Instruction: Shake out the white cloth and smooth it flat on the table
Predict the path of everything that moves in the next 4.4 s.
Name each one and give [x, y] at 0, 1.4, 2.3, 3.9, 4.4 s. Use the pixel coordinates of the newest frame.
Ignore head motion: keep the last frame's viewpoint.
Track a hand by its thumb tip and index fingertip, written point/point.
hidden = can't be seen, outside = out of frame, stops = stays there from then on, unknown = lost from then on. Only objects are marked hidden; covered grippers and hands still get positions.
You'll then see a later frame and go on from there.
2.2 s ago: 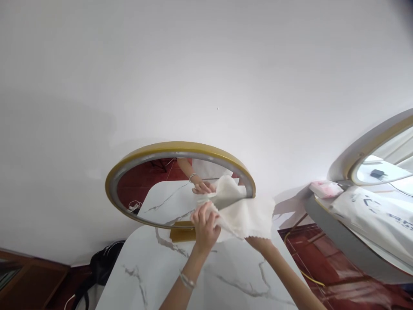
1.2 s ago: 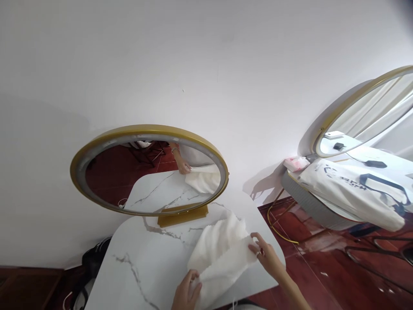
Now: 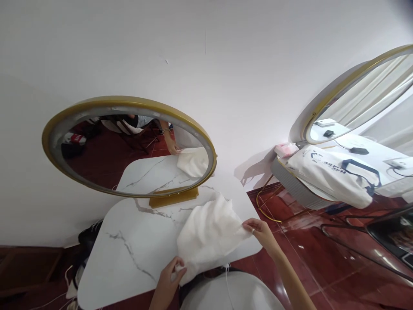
white cloth with scalloped edges: [210, 234] [233, 256] [222, 232] [222, 206] [224, 213]
left hand: [186, 265]/[183, 271] [155, 273]/[147, 279] [205, 203]/[199, 193] unknown
right hand: [243, 225]/[243, 227] [306, 230]/[316, 220] [215, 205]/[215, 194] [219, 183]/[221, 176] [233, 218]/[232, 203]

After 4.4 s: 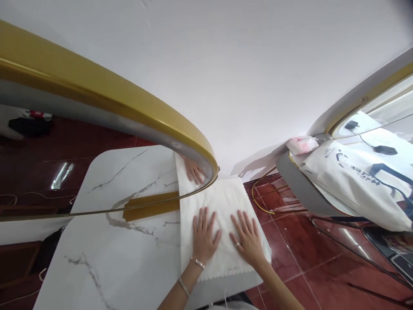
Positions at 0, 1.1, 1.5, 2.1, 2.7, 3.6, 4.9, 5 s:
white cloth with scalloped edges: [222, 227] [228, 243] [224, 243] [207, 250] [194, 252] [163, 263] [144, 268] [144, 271]
left hand: [218, 228]/[216, 212] [225, 265]/[224, 245] [205, 220]/[199, 204] [187, 222]/[181, 206] [190, 220]/[192, 204] [179, 221]/[186, 207] [138, 284]/[130, 263] [144, 260]/[138, 242]
right hand: [232, 232]/[232, 215] [244, 257]/[245, 240] [243, 259]/[242, 241] [219, 262]/[219, 241] [205, 263]/[205, 244] [176, 271]/[175, 249] [153, 286]/[154, 263] [156, 278]/[158, 256]

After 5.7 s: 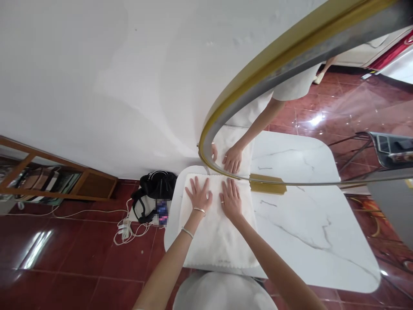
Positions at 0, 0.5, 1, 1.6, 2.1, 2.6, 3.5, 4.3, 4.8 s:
white cloth with scalloped edges: [217, 220] [207, 203] [208, 227] [209, 203] [198, 223] [246, 235] [211, 228] [253, 227] [306, 232]
left hand: [210, 192]/[207, 179] [207, 174]/[202, 166] [201, 207]/[198, 192] [206, 183]/[203, 172] [185, 232]/[182, 216] [226, 241]/[226, 223] [195, 233]/[195, 221] [236, 191]/[232, 193] outside
right hand: [222, 194]/[224, 181] [213, 175]/[213, 170] [214, 201]/[211, 189] [215, 187]/[215, 175] [200, 213]/[194, 205] [238, 242]/[239, 225] [210, 233]/[206, 219] [249, 244]/[247, 226] [246, 236]/[275, 229]

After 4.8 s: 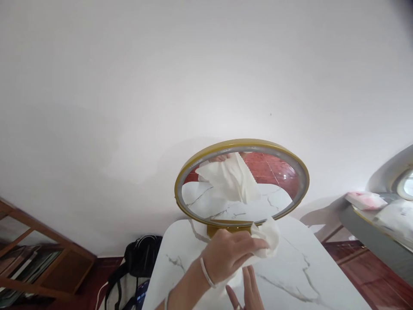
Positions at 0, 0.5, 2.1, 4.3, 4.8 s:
white cloth with scalloped edges: [248, 251] [227, 182] [238, 174] [224, 220] [228, 202]
left hand: [254, 250]/[266, 248] [212, 136]/[211, 140] [224, 152]/[232, 139] [214, 220]/[216, 223] unknown
right hand: [227, 288]/[243, 266] [271, 174]/[256, 167] [238, 172]/[252, 155] unknown

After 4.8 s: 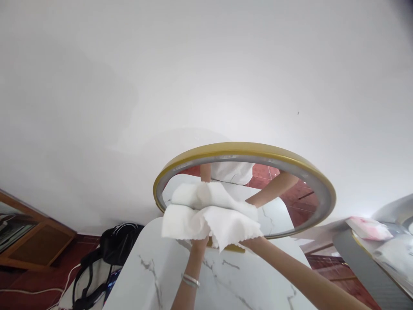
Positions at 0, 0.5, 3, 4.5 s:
white cloth with scalloped edges: [218, 214] [235, 187] [312, 218] [241, 250]

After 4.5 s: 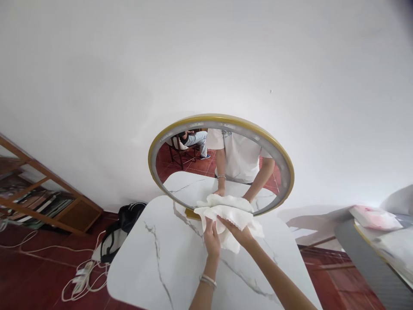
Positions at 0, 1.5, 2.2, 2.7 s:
white cloth with scalloped edges: [227, 224] [239, 272] [236, 275] [246, 275]
left hand: [214, 220]/[213, 213] [221, 290]/[225, 290] [204, 283]/[203, 282] [200, 273]/[193, 277]

